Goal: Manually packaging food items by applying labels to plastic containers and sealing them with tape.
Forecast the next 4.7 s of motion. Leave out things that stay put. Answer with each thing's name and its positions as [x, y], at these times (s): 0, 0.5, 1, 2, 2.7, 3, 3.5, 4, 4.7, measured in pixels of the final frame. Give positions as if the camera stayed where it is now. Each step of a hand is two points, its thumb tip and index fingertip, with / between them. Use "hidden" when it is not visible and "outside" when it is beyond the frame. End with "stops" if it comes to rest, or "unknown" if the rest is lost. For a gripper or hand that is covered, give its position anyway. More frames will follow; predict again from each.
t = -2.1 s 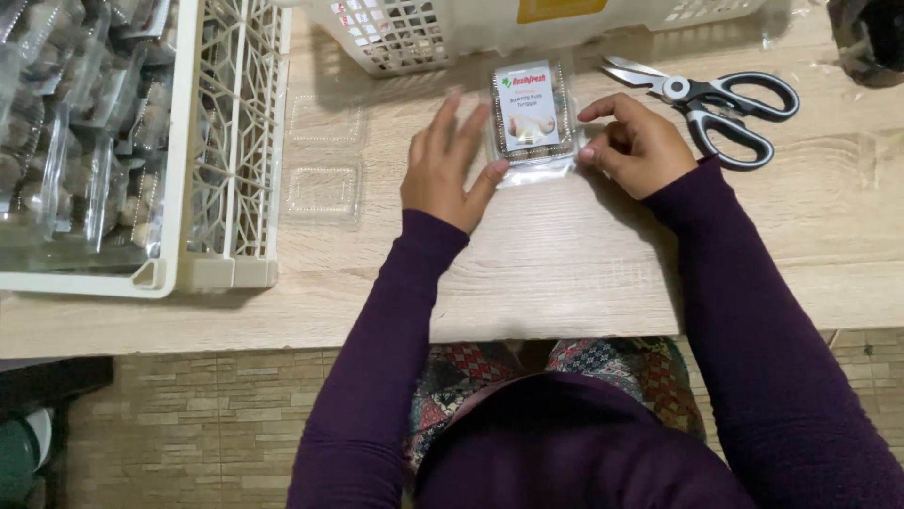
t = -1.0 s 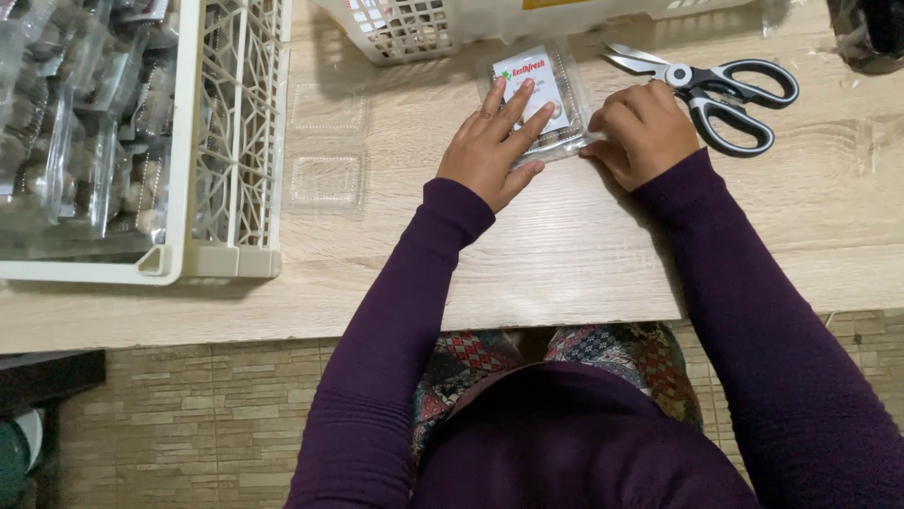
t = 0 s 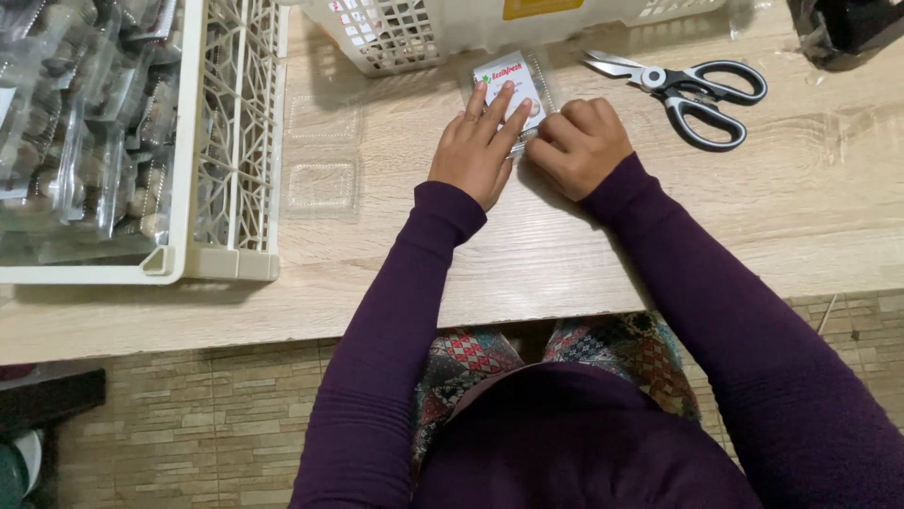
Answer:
clear labeled garlic container: [511, 96] [510, 98] [525, 97] [512, 148] [521, 152] [533, 155] [536, 159] [529, 160] [528, 158]
black and white scissors: [675, 89] [675, 89] [675, 89] [686, 235] [652, 251] [662, 244] [675, 247] [668, 247] [666, 246]
left hand: [508, 152]/[528, 104] [529, 143]/[521, 146] [508, 145]/[500, 152] [522, 160]/[468, 150] [535, 186]/[478, 159] [557, 192]/[499, 165] [565, 200]/[503, 172] [559, 198]/[495, 170] [553, 199]/[493, 166]
right hand: [539, 130]/[542, 147] [536, 141]/[553, 150] [584, 118]/[576, 133] [693, 263]/[670, 234] [662, 285]/[636, 245] [666, 274]/[644, 236] [694, 283]/[647, 237] [682, 278]/[643, 238] [676, 273]/[645, 242]

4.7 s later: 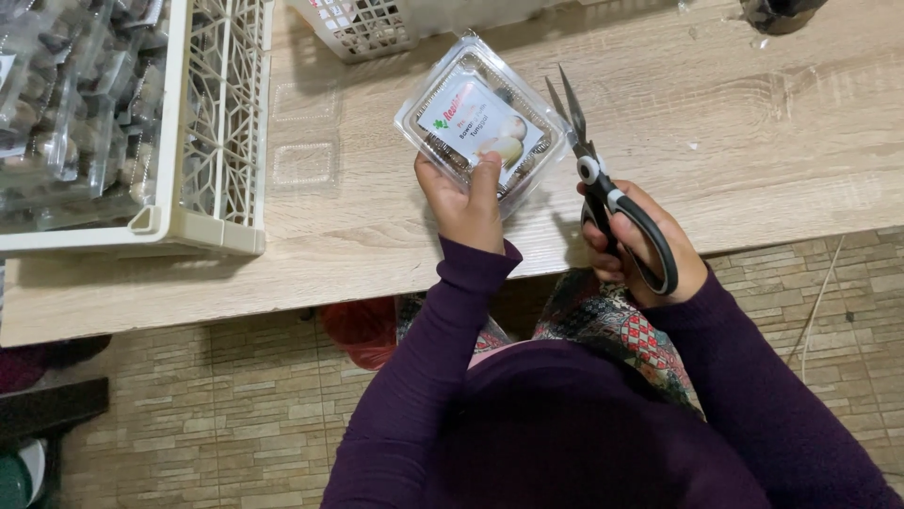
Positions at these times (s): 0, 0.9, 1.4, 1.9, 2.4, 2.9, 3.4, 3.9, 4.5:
clear labeled garlic container: [480, 123] [482, 174] [461, 98] stops
black and white scissors: [600, 188] [633, 87] stops
strip of clear tape: hidden hidden hidden hidden [865, 17] [823, 55] [860, 47] [882, 48] [663, 172]
left hand: [498, 152]/[445, 128] [532, 218]/[513, 137] [554, 153]/[565, 126] outside outside outside/[806, 2] outside/[858, 6] outside [419, 112]/[409, 106]
right hand: [611, 213]/[589, 193] [649, 113]/[644, 83] outside outside [874, 53]/[866, 65] [838, 79]/[830, 97] [862, 77]/[867, 108] [854, 77]/[849, 84] [665, 177]/[672, 187]

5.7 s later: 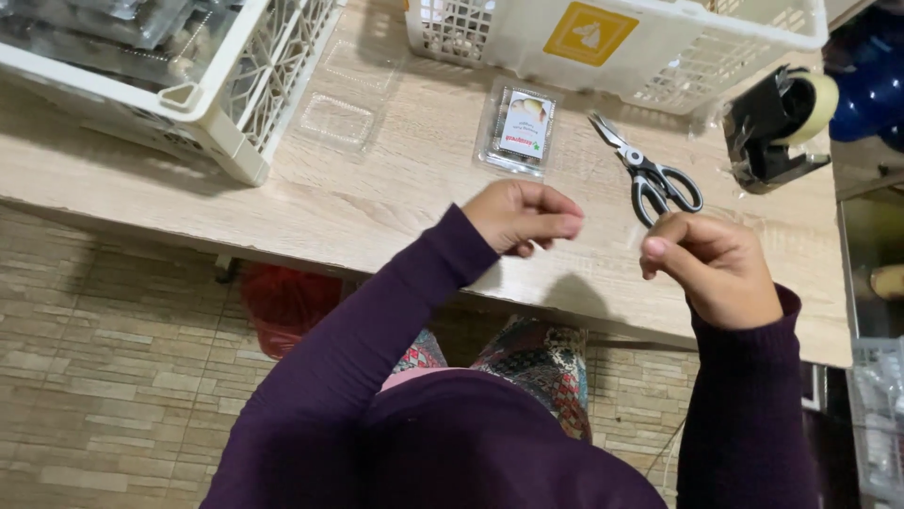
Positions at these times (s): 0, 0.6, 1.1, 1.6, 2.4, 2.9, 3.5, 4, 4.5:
strip of clear tape: [616, 235] [508, 198] [518, 179] [528, 172] [526, 175] [519, 170] [521, 167] [516, 171] [520, 160]
left hand: [577, 228]/[578, 219] [478, 179]/[474, 180] [482, 168]/[468, 100] [489, 174]/[493, 110] [489, 169]/[488, 109] [487, 152]/[472, 95] [491, 148]/[472, 90] [482, 156]/[465, 105] [490, 151]/[460, 92]
right hand: [645, 242]/[654, 272] [544, 206]/[547, 203] [556, 196]/[563, 167] [569, 172]/[569, 167] [562, 187]/[566, 174] [551, 180]/[560, 165] [551, 182]/[562, 169] [552, 180]/[561, 168] [556, 171]/[562, 163]

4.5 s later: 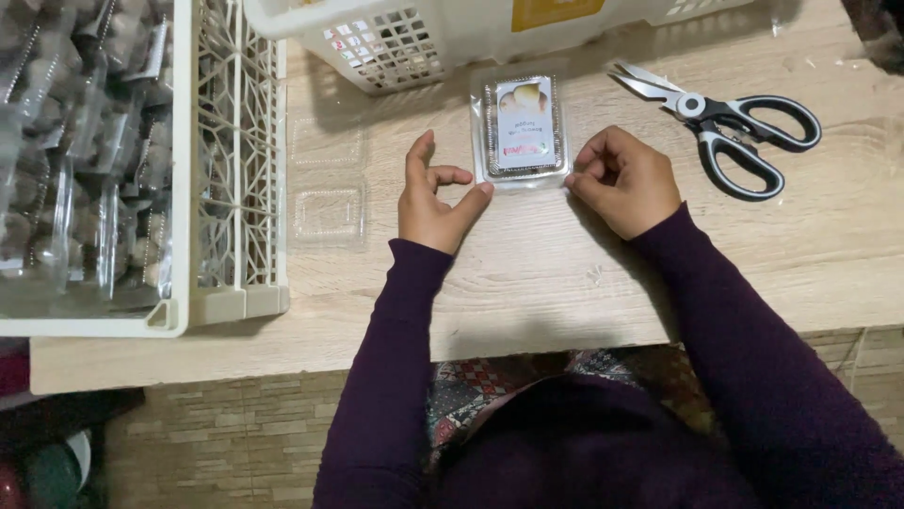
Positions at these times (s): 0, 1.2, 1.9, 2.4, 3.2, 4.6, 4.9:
clear labeled garlic container: [521, 127] [521, 127] [518, 131] [516, 131] [514, 132] [527, 133] [509, 178]
black and white scissors: [713, 117] [713, 117] [713, 117] [713, 117] [713, 117] [703, 133] [693, 207]
left hand: [486, 193]/[428, 135] [478, 177]/[453, 126] [542, 193]/[543, 142] [527, 186]/[532, 144] [494, 192]/[514, 155] [515, 149]/[480, 135] [495, 187]/[478, 172]
right hand: [577, 178]/[582, 164] [579, 160]/[581, 143] [554, 177]/[565, 182] [556, 168]/[569, 184] [551, 168]/[568, 181] [739, 184]/[722, 120] [711, 239]/[690, 207]

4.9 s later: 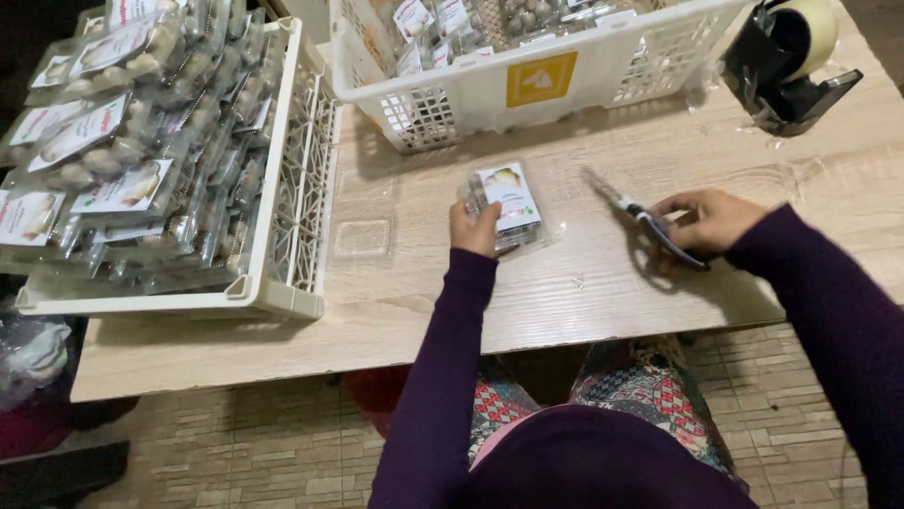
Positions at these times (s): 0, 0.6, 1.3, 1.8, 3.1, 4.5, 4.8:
clear labeled garlic container: [506, 205] [510, 199] [525, 202] [528, 208] [499, 189] [500, 197] [503, 196]
black and white scissors: [647, 222] [629, 268] [634, 256] [633, 252] [624, 272] stops
left hand: [495, 206]/[482, 199] [514, 212]/[462, 192] [539, 218]/[475, 195] [545, 227]/[471, 204] [503, 209]/[467, 173] [506, 213]/[469, 184] [508, 215]/[473, 185]
right hand: [662, 243]/[646, 224] [636, 304]/[609, 257] [644, 288]/[614, 248] [642, 283]/[613, 245] [641, 302]/[608, 272] [632, 306]/[604, 272] [640, 301]/[604, 271]

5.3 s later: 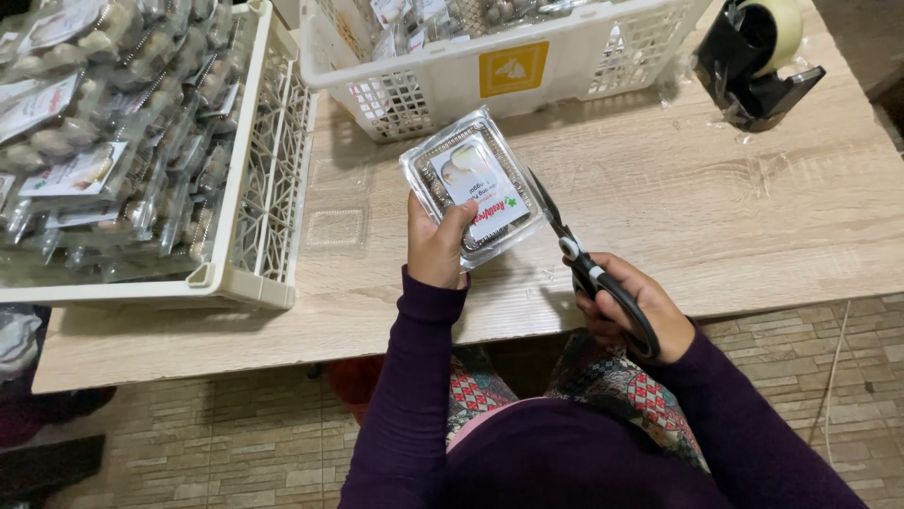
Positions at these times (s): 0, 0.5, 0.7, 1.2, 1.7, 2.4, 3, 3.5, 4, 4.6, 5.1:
clear labeled garlic container: [472, 185] [501, 193] [521, 194] [558, 274] [531, 250] [533, 251] [527, 255] [517, 258] [516, 279] [518, 262] [525, 282]
black and white scissors: [583, 263] [592, 193] [617, 163] [619, 163] [599, 235] [603, 236] [602, 238] [600, 243] [596, 247] [698, 177] [698, 177]
left hand: [474, 204]/[442, 173] [514, 206]/[473, 181] [404, 226]/[484, 182] [566, 260]/[557, 234] [526, 231]/[517, 213] [532, 235]/[523, 216] [525, 236]/[519, 220] [519, 244]/[514, 230] [527, 264]/[525, 249] [512, 248]/[516, 225] [516, 273]/[517, 251]
right hand: [599, 290]/[570, 267] [556, 227]/[578, 196] [581, 206]/[600, 170] [603, 219]/[612, 163] [605, 266]/[591, 233] [612, 260]/[590, 239] [613, 264]/[593, 245] [613, 268]/[594, 249] [601, 276]/[590, 249] [636, 192]/[633, 170] [550, 216]/[562, 237]

